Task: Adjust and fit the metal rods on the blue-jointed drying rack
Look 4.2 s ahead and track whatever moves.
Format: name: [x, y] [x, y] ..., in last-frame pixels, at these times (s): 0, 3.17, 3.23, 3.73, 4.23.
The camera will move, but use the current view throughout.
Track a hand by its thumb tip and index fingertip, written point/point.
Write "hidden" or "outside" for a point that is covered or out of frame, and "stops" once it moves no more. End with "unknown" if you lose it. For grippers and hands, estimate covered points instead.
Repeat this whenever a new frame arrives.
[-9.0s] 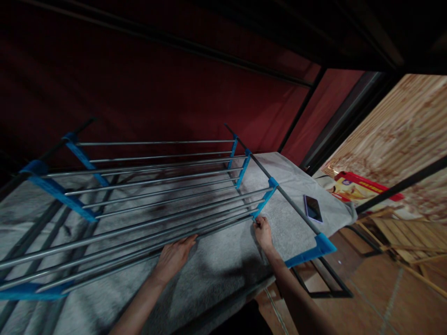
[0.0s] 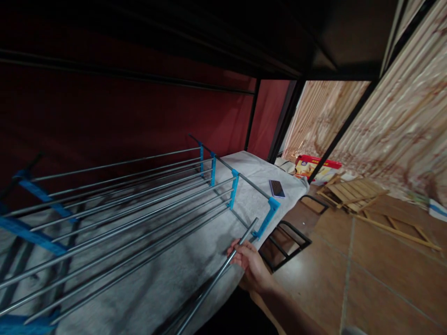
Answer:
loose silver metal rod: [213, 282] [209, 296] [209, 295] [209, 295] [188, 318]
right hand: [236, 246]/[234, 246] [245, 261]/[243, 258] [245, 261]/[243, 258] unknown

